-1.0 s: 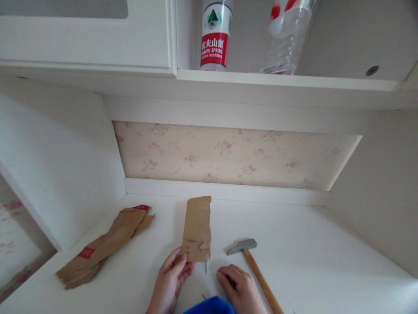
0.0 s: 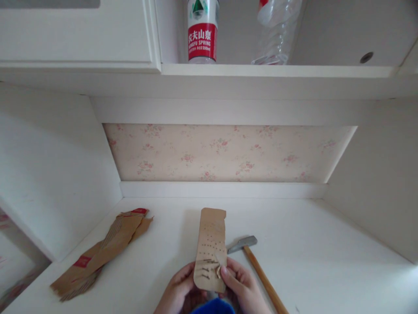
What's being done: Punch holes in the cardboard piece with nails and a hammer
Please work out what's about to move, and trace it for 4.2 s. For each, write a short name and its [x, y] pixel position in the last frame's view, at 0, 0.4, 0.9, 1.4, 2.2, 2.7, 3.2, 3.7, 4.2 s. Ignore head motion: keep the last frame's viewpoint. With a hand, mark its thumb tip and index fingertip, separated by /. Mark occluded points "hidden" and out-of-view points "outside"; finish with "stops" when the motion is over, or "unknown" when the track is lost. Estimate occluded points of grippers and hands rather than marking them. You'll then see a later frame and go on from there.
perforated cardboard strip: [211, 249] [208, 253] [210, 250] [218, 246] [212, 248] [206, 256] stops
pair of steel nails: [203, 274] [202, 283] [196, 275] [192, 267] [187, 270] hidden hidden hidden hidden
right hand: [222, 267]/[212, 265] [221, 273]/[210, 267] [223, 269]/[212, 263] [223, 266]/[217, 257] [222, 265]/[213, 261] [216, 273]/[207, 269] [216, 270]/[209, 270] [216, 277]/[211, 274] [217, 280]/[210, 272]

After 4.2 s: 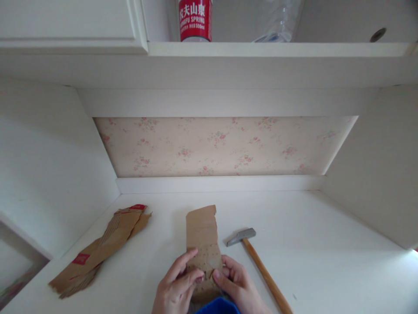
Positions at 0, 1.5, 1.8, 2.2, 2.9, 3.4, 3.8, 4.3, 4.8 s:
perforated cardboard strip: [203, 249] [203, 258] [203, 257] [206, 252] [208, 250] [221, 239] [216, 242] [212, 247] [204, 256]
small bunch of steel nails: hidden [207, 269] [205, 270] hidden hidden [191, 255] [191, 258] [192, 261] hidden
steel nail: hidden hidden hidden hidden hidden [227, 251] [219, 256] [216, 259] [211, 265]
left hand: [198, 276]/[204, 275] [198, 280]/[210, 269] [197, 283]/[209, 272] [194, 271]/[206, 271] [193, 272]/[205, 272] [190, 260]/[193, 263] [183, 263]/[188, 263] [182, 267]/[190, 258] [207, 284]/[215, 272]
right hand: [215, 274]/[208, 266] [215, 272]/[207, 265] [216, 276]/[208, 262] [216, 268]/[210, 259] [217, 266]/[211, 260] [228, 255]/[224, 249] [224, 256]/[218, 251] [221, 259]/[216, 256] [215, 266]/[207, 263]

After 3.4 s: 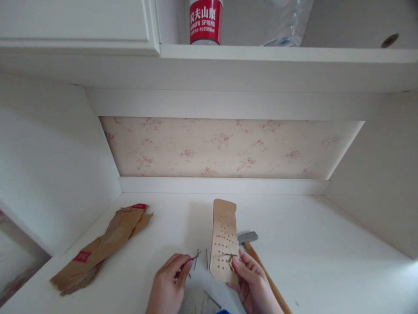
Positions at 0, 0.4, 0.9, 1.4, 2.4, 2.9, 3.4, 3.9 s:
perforated cardboard strip: [224, 242] [219, 245] [214, 250] [206, 259] [201, 266] [201, 265] [222, 251] [237, 251]
steel nail: [230, 255] [221, 259] [218, 262] [214, 268] hidden hidden [207, 271] [187, 255]
left hand: [192, 262]/[195, 265] [185, 265]/[190, 264] [184, 269]/[191, 260] [209, 288]/[217, 275] [210, 287]/[216, 280] [210, 288]/[216, 280] [204, 273]/[208, 286] [180, 264]/[186, 268]
right hand: [230, 258]/[226, 252] [226, 260]/[221, 254] [224, 262]/[218, 258] [217, 270]/[209, 266] [217, 277]/[209, 249] [217, 275]/[214, 248] [230, 266]/[227, 239] [233, 265]/[229, 257]

